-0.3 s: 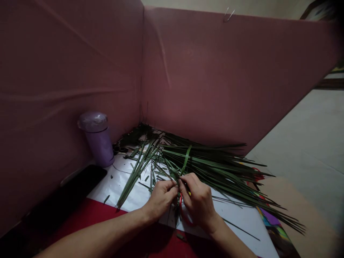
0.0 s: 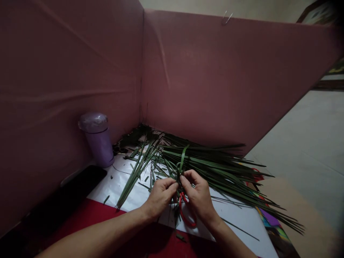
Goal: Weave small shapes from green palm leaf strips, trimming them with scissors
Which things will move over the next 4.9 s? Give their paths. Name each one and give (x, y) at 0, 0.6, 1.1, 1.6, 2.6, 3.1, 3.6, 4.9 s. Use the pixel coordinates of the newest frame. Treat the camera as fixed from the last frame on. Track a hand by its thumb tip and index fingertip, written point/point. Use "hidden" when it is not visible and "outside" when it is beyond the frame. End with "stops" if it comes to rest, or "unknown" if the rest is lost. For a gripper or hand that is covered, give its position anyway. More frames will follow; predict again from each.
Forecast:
left hand: (179, 183)/(177, 195) (177, 181)/(176, 194) (176, 180)/(174, 194) (181, 183)/(175, 195) (178, 190)/(180, 197) (179, 187)/(182, 194) (175, 175)/(173, 184) (175, 174)/(172, 185)
right hand: (182, 176)/(182, 182) (178, 173)/(181, 179) (185, 163)/(184, 163) (187, 162)/(184, 161) (189, 167)/(187, 164) (187, 164)/(184, 163) (177, 177)/(178, 178) (185, 197)/(191, 205)

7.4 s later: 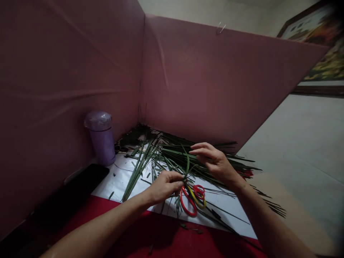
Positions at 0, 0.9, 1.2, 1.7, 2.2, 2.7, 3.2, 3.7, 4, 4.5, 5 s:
green woven palm leaf strip: (185, 178) (182, 174) (180, 171) (182, 175) (183, 175) (181, 174) (176, 168) (175, 169) (177, 170) (179, 176) (180, 178)
left hand: (186, 185)/(186, 189) (179, 180)/(178, 185) (179, 177)/(176, 182) (184, 179)/(182, 184) (185, 180)/(183, 185) (182, 177)/(179, 182) (177, 170)/(175, 178) (176, 171)/(175, 178) (177, 173)/(177, 180) (181, 174)/(179, 181) (182, 176)/(180, 183)
right hand: (197, 157)/(190, 155) (204, 167)/(204, 171) (211, 158)/(213, 165) (203, 158)/(198, 153) (191, 167)/(187, 165) (193, 170)/(186, 166) (190, 181)/(189, 180) (192, 181)/(192, 183) (186, 177)/(188, 185) (188, 186)/(183, 181) (186, 186)/(187, 192)

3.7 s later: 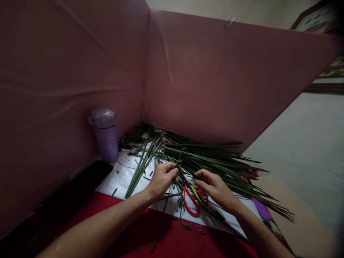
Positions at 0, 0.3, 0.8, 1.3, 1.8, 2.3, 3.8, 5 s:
green woven palm leaf strip: (178, 168) (180, 169) (182, 175) (184, 177) (185, 180) stops
left hand: (179, 170)/(178, 177) (180, 172)/(181, 179) (184, 173)/(183, 180) (186, 176)/(184, 182) (185, 178)/(184, 181) (185, 182)/(183, 184) (189, 181)/(184, 184) (186, 176)/(181, 182)
right hand: (195, 180)/(196, 183) (190, 176)/(191, 185) (192, 186)/(187, 180) (190, 185)/(190, 191) (189, 187)/(187, 191) (189, 190)/(188, 195) (191, 185)/(192, 194) (192, 184)/(189, 183)

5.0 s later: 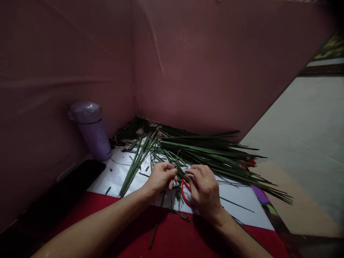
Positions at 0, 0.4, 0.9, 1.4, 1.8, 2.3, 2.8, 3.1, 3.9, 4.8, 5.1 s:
left hand: (181, 169)/(177, 175) (184, 176)/(180, 176) (182, 173)/(178, 178) (184, 172)/(179, 175) (185, 175)/(180, 179) (184, 175)/(180, 179) (185, 177)/(181, 180) (187, 179)/(182, 183) (184, 177)/(182, 178) (184, 176)/(181, 176) (184, 177)/(181, 179)
right hand: (188, 176)/(185, 176) (185, 177)/(184, 182) (185, 178)/(186, 187) (187, 176)/(186, 181) (186, 177)/(186, 183) (187, 178)/(189, 186) (187, 175)/(185, 179) (185, 174)/(187, 179) (188, 178)/(183, 177) (187, 176)/(183, 179) (186, 177)/(186, 184)

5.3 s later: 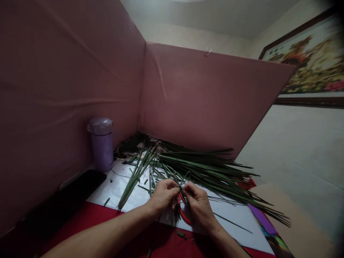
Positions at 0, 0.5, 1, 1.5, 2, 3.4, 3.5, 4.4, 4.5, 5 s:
green woven palm leaf strip: (181, 188) (181, 189) (182, 190) (181, 190) (182, 188) (184, 186) (185, 187) (188, 191) (188, 189) (184, 186)
left hand: (182, 189)/(179, 191) (183, 189)/(180, 192) (184, 192)/(180, 195) (182, 189)/(179, 194) (183, 185)/(180, 191) (187, 189)/(185, 190) (186, 189)/(186, 191) (184, 195)/(192, 193) (184, 193)/(191, 192) (185, 187)/(184, 192)
right hand: (183, 190)/(184, 197) (184, 191)/(184, 198) (185, 190)/(186, 197) (185, 192)/(185, 198) (184, 192)/(186, 199) (190, 188)/(186, 190) (192, 189)/(187, 190) (196, 200)/(189, 192) (195, 196)/(189, 190) (189, 190)/(187, 194)

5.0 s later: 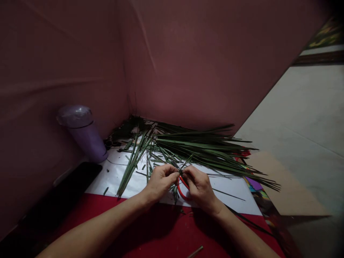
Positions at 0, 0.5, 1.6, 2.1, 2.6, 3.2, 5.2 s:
left hand: (180, 173)/(180, 178) (177, 170)/(176, 174) (175, 176)/(174, 172) (177, 179)/(176, 175) (180, 177)/(177, 178) (179, 173)/(178, 175) (178, 169)/(178, 174)
right hand: (185, 175)/(183, 178) (185, 173)/(182, 173) (182, 177)/(179, 178) (182, 178)/(180, 179) (179, 180)/(180, 181) (177, 171)/(179, 176) (179, 170)/(179, 174)

